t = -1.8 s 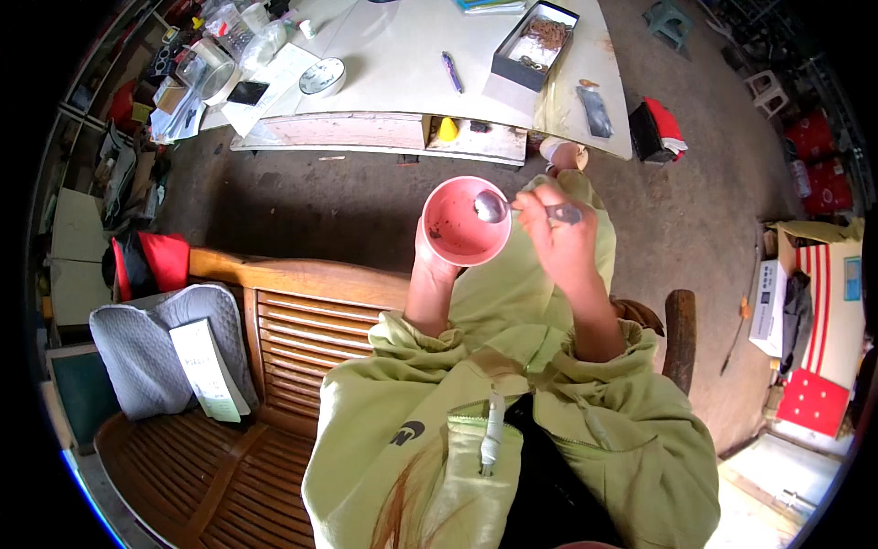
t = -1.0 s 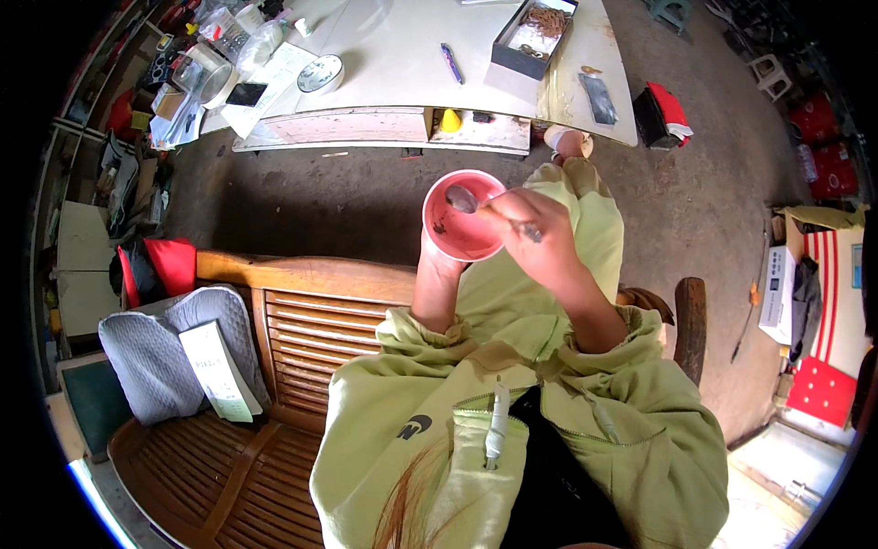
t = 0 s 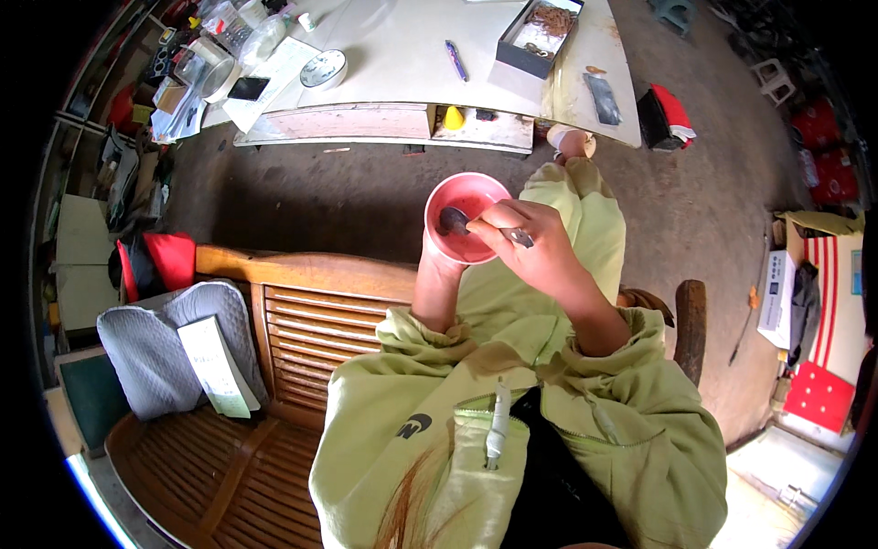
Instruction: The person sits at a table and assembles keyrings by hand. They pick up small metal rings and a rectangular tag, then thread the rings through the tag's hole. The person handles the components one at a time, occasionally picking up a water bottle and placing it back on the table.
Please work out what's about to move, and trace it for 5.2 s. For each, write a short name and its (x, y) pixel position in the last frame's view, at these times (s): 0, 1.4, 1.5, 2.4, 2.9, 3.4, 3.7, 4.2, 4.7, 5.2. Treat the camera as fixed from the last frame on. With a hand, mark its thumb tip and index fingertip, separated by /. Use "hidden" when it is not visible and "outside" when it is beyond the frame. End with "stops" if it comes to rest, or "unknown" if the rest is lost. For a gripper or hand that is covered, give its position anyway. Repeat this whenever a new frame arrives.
pink plastic bowl: (468, 218) (465, 212) (467, 213) (469, 216) (467, 213) (463, 190) (458, 180) (410, 85) (406, 67) (419, 57)
metal spoon: (480, 228) (495, 211) (497, 211) (495, 206) (484, 214) (514, 172) (490, 163) (446, 68) (423, 53) (430, 62)
left hand: (444, 197)/(471, 189) (450, 185)/(483, 184) (445, 186)/(477, 182) (448, 186)/(480, 184) (447, 188)/(480, 189) (439, 175)/(454, 160) (431, 170)/(446, 156) (378, 88)/(390, 84) (383, 68)/(375, 60) (366, 77)/(372, 80)
right hand: (476, 230)/(492, 226) (503, 200)/(505, 208) (501, 201)/(505, 207) (499, 196)/(499, 206) (495, 199)/(493, 211) (558, 164)/(533, 171) (527, 157)/(508, 161) (470, 67)/(457, 67) (448, 56)/(439, 57) (432, 65)/(439, 64)

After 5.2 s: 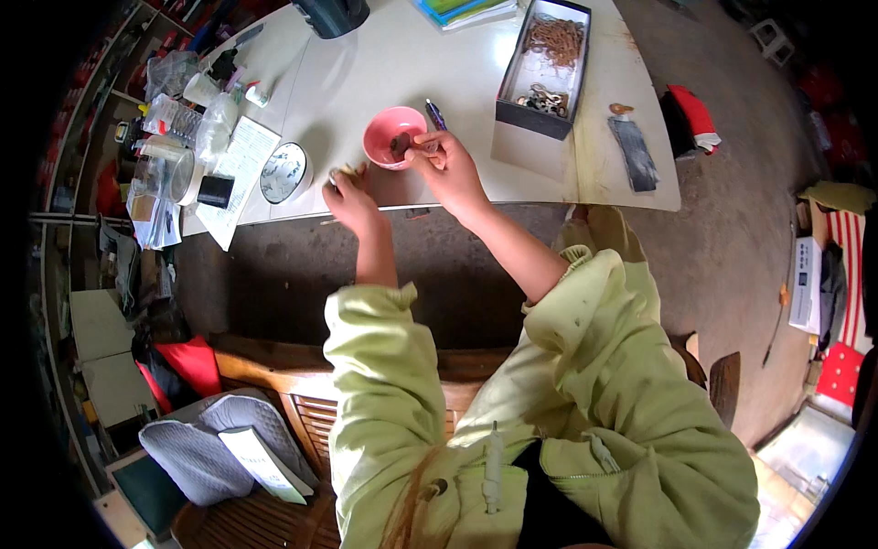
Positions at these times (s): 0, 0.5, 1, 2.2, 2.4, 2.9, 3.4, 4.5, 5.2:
small yellowish rectangular piece: (348, 176) (445, 347) (460, 349) (479, 323) (471, 321) (475, 319) stops
small metal ring: hidden (439, 332) (456, 333) (469, 333) (462, 333) (463, 334) (467, 339) (474, 340) (476, 339)
left hand: (337, 172)/(346, 172) (433, 343)/(439, 335) (451, 339)/(458, 330) (467, 338)/(470, 335) (456, 336)/(462, 335) (461, 337)/(464, 335) (467, 339)/(471, 338) stops
right hand: (413, 154)/(422, 145) (465, 342)/(470, 331) (467, 337)/(469, 332) (478, 326)/(480, 320) (471, 328)/(477, 324) (479, 326)/(481, 323) (475, 326)/(484, 322) stops

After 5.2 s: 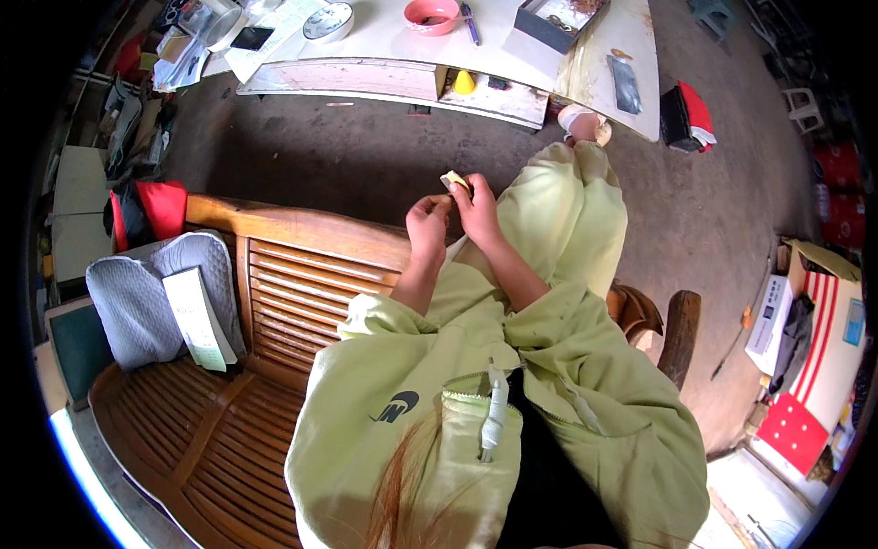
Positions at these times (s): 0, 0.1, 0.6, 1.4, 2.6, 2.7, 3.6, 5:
small yellowish rectangular piece: (454, 180) (452, 181) (472, 171) (457, 182) (458, 179) (462, 177) (462, 178) (468, 180)
small metal ring: (447, 198) (444, 196) (459, 193) (443, 191) (466, 190) (469, 187) (449, 186) (456, 196)
left hand: (444, 197)/(448, 198) (442, 197)/(446, 198) (453, 195)/(457, 196) (440, 194)/(444, 194) (460, 188)/(462, 189) (458, 186)/(461, 188) (445, 187)/(449, 188) (453, 195)/(456, 195)
right hand: (453, 186)/(463, 184) (452, 186)/(462, 185) (470, 176)/(470, 180) (451, 187)/(455, 186) (455, 190)/(457, 180) (458, 187)/(460, 180) stops

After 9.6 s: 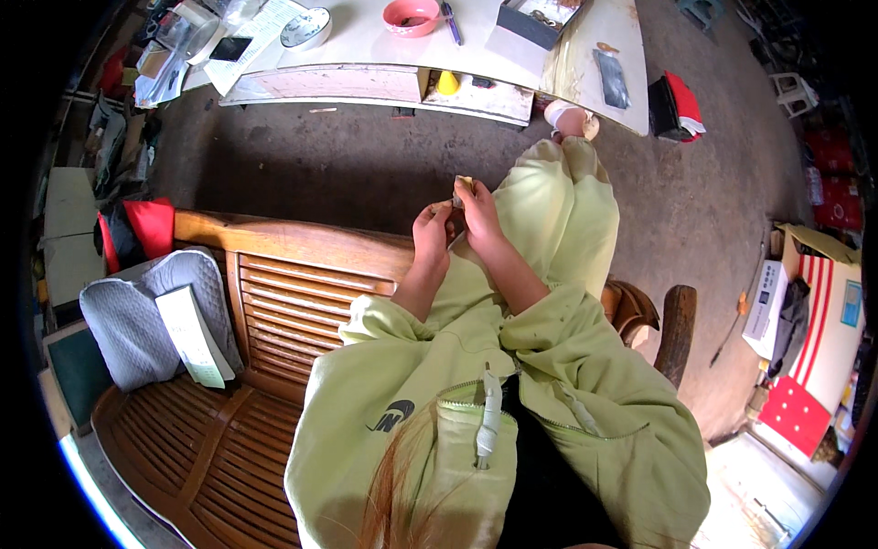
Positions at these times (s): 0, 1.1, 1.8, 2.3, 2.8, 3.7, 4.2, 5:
small yellowish rectangular piece: (464, 183) (451, 189) (473, 178) (461, 183) (454, 186) stops
small metal ring: (456, 203) (438, 200) (449, 194) (445, 193) (427, 190) (426, 191) (422, 192) (433, 196)
right hand: (459, 182)/(458, 185) (445, 190)/(455, 190) (471, 179)/(467, 181) (454, 185)/(457, 189) (449, 188)/(454, 192) (442, 194)/(458, 197) stops

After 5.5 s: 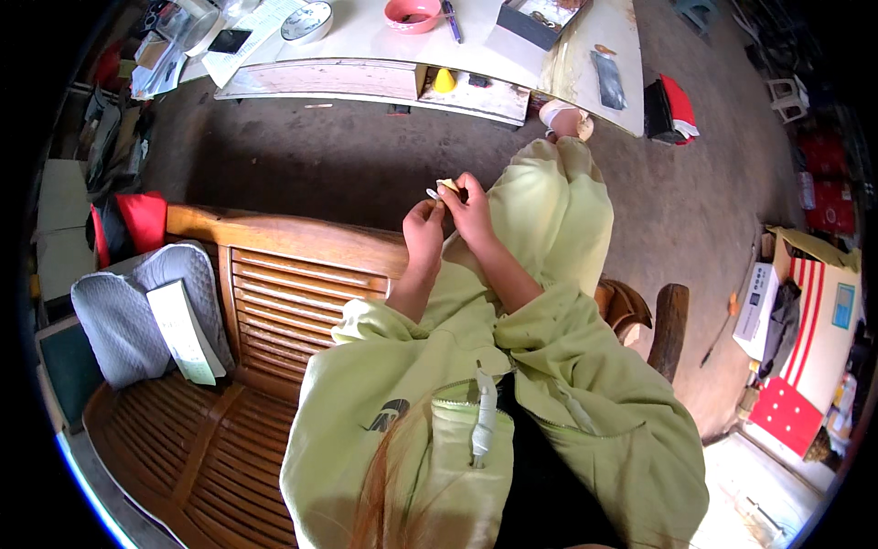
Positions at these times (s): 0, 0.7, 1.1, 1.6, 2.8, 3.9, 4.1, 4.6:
right hand: (439, 187)/(453, 192) (440, 186)/(454, 191) (439, 186)/(452, 191) (447, 180)/(454, 189) (440, 185)/(455, 191) (453, 177)/(461, 187) (455, 178)/(459, 182) (446, 182)/(450, 184)

